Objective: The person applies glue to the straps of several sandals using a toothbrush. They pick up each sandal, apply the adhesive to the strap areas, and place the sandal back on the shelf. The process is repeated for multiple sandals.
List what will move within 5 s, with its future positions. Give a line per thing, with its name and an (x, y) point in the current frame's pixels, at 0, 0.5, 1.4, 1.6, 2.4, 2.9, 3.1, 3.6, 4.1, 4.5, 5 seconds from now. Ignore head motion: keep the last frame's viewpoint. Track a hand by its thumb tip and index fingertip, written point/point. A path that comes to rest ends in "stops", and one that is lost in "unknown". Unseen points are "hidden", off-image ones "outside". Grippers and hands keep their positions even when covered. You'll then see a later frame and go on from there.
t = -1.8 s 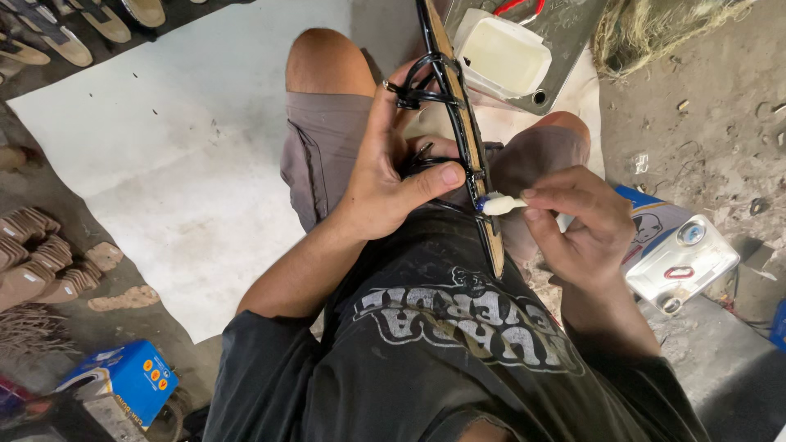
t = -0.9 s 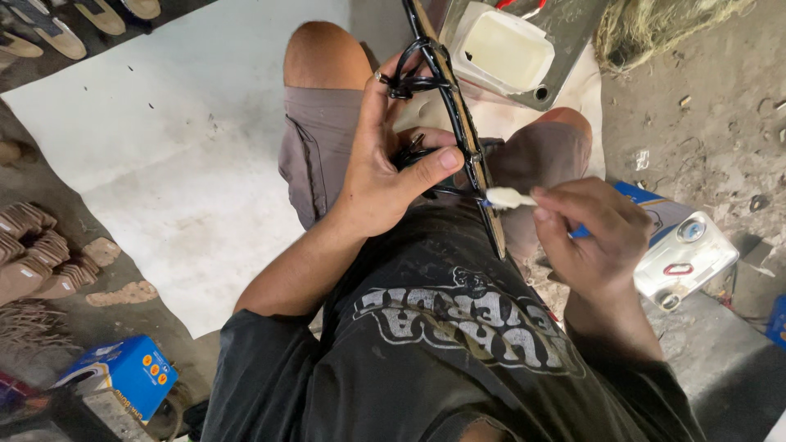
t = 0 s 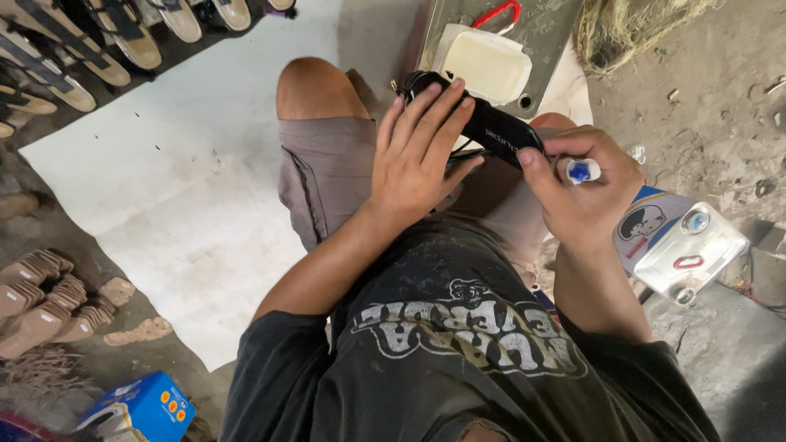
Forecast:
white and blue toothbrush: (580, 171) (543, 91) (515, 176) (517, 191) (515, 173) (538, 141) (559, 121) (558, 132) (555, 126) (559, 122) (567, 115)
black strappy sandal with tan underside: (476, 123) (459, 135) (462, 132) (463, 132) (471, 142) (474, 124) (469, 153) (464, 155) (470, 163) (471, 149) (505, 146)
left hand: (478, 161)/(469, 101) (465, 159)/(433, 95) (462, 182)/(458, 195) (463, 179)/(461, 187) (467, 182)/(462, 142) (468, 159)/(454, 82) (462, 143)/(461, 56) (443, 107)/(449, 41) (449, 113)/(461, 57) (456, 118)/(462, 47) (478, 176)/(510, 121)
right hand: (531, 156)/(549, 155) (533, 90)/(527, 81) (516, 185)/(519, 172) (517, 194)/(521, 185) (518, 185)/(524, 172) (545, 157)/(549, 138) (559, 142)/(563, 116) (559, 148)/(558, 129) (559, 143)/(560, 122) (565, 136)/(569, 114) (568, 133)/(574, 113)

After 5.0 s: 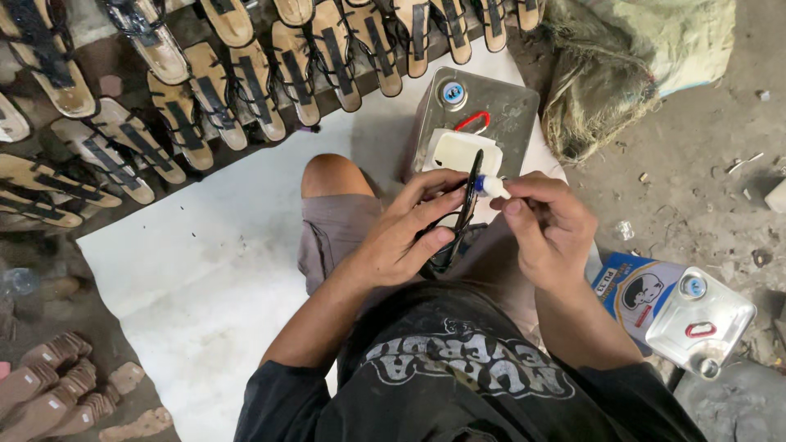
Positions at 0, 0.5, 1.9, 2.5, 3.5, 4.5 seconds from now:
white and blue toothbrush: (508, 190) (502, 198) (497, 213) (510, 155) (508, 189) (488, 209)
black strappy sandal with tan underside: (464, 211) (454, 221) (438, 223) (411, 211) (425, 204) (436, 199)
left hand: (449, 235)/(464, 193) (443, 230)/(455, 174) (432, 210)/(441, 157) (383, 176)/(411, 174) (408, 184)/(418, 186) (426, 213)/(429, 212)
right hand: (512, 203)/(513, 189) (502, 204)/(505, 192) (496, 213)/(498, 206) (505, 160)/(505, 150) (510, 193)/(508, 182) (490, 211)/(490, 201)

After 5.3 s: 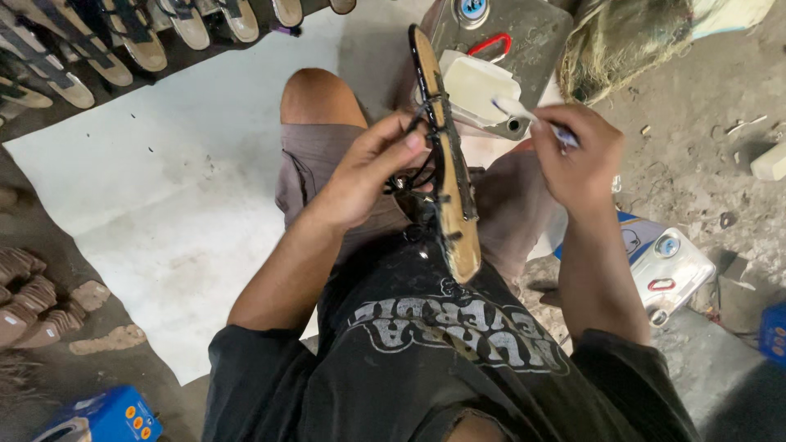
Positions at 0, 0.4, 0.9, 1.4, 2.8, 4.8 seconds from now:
white and blue toothbrush: (538, 120) (532, 109) (510, 207) (502, 210) (509, 223) (644, 172)
black strappy sandal with tan underside: (445, 153) (427, 152) (449, 147) (448, 143) (427, 142) (547, 205)
left hand: (424, 141)/(435, 143) (403, 176)/(417, 119) (441, 219)/(439, 146) (448, 224)/(442, 145) (443, 185)/(427, 117) unknown
right hand: (539, 123)/(541, 114) (516, 114)/(517, 108) (511, 206)/(510, 193) (504, 210)/(506, 200) (509, 219)/(514, 211) (596, 175)/(612, 167)

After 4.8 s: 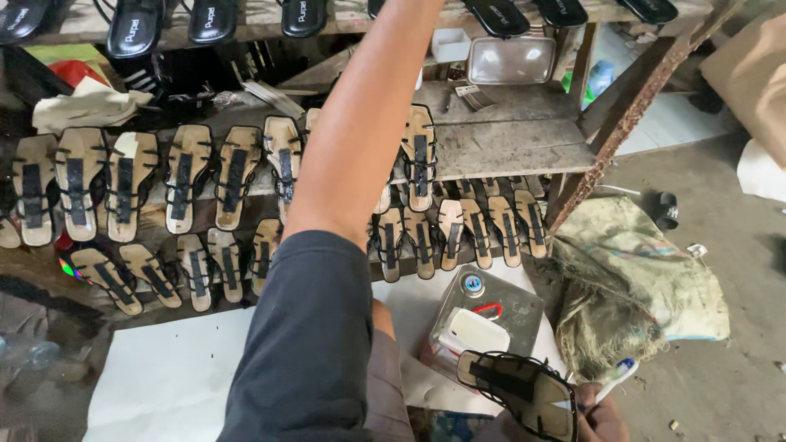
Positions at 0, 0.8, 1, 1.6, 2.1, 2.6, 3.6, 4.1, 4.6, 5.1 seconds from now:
white and blue toothbrush: (607, 388) (642, 323) (637, 309) (684, 321) outside outside (612, 136) (543, 246) (495, 322) (460, 378)
black strappy sandal with tan underside: (518, 390) (583, 302) (597, 292) (561, 250) (470, 122) (467, 128) (446, 131) stops
left hand: outside (514, 365)/(532, 279) (530, 347)/(549, 272) (536, 293)/(499, 235) (469, 132)/(432, 124) (460, 143)/(420, 123) (410, 273)/(384, 290) (406, 271)/(389, 284) (407, 275)/(385, 293) (406, 273)/(389, 286)
right hand: (569, 389)/(581, 383) (607, 339)/(627, 341) (602, 322)/(622, 320) (661, 312)/(661, 310) (617, 426)/(612, 436) (624, 432)/(619, 431) (584, 163)/(618, 159) unknown

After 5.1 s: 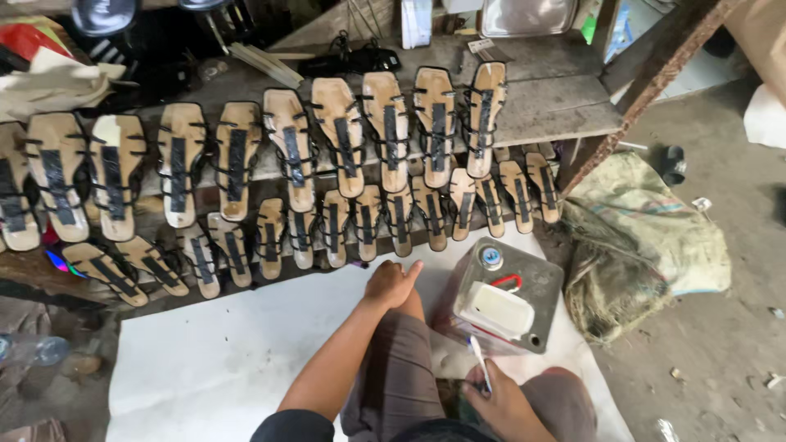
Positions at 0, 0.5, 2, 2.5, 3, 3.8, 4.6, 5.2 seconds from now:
white and blue toothbrush: (483, 366) (510, 351) (492, 359) (493, 357) (493, 359) (508, 360) (580, 364) (572, 336)
black strappy sandal with tan underside: hidden hidden hidden hidden hidden hidden outside (543, 303)
left hand: (420, 263)/(401, 276) (422, 266)/(410, 283) (427, 264)/(419, 251) (426, 263)/(418, 252) (425, 264)/(417, 255) (457, 205)/(462, 198) (660, 84)/(657, 101) (503, 370)/(512, 377)
right hand: (467, 382)/(475, 371) (494, 368)/(503, 362) (482, 377)/(492, 375) (485, 374)/(491, 366) (483, 375)/(493, 373) (505, 371)/(504, 354) (556, 349)/(555, 360) (546, 373)/(536, 339)

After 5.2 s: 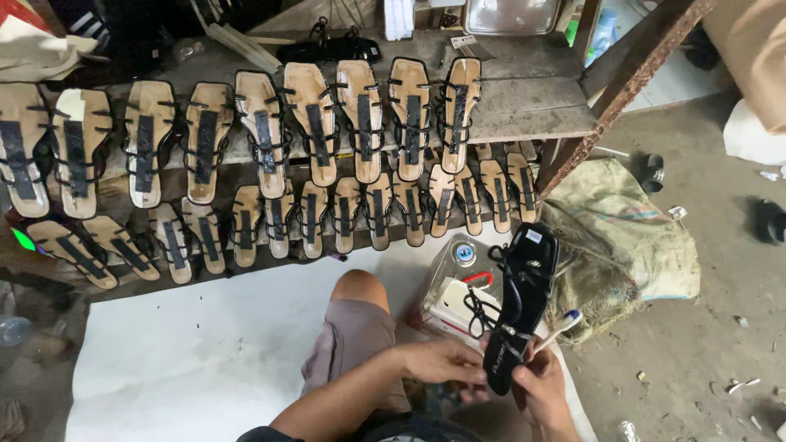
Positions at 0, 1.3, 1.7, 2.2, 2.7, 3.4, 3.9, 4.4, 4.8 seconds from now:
white and blue toothbrush: (549, 338) (530, 338) (511, 325) (488, 299) (509, 318) (485, 330) (485, 337) (485, 339) (487, 327)
black strappy sandal with tan underside: (518, 307) (435, 330) (427, 319) (422, 317) (430, 293) (437, 286) (445, 289) (458, 311) (459, 325)
left hand: (478, 368)/(487, 375) (441, 325)/(429, 277) (445, 329)/(423, 276) (434, 337)/(408, 289) (438, 334)/(417, 296) (446, 338)/(447, 326) (449, 344)/(446, 329) (459, 361)/(450, 312) (463, 371)/(455, 303)
right hand: (520, 373)/(514, 338) (518, 352)/(528, 347) (513, 334)/(514, 324) (489, 302)/(484, 296) (513, 324)/(508, 315) (492, 333)/(493, 325) (489, 344)/(490, 335) (489, 343)/(491, 336) (494, 335)/(494, 326)

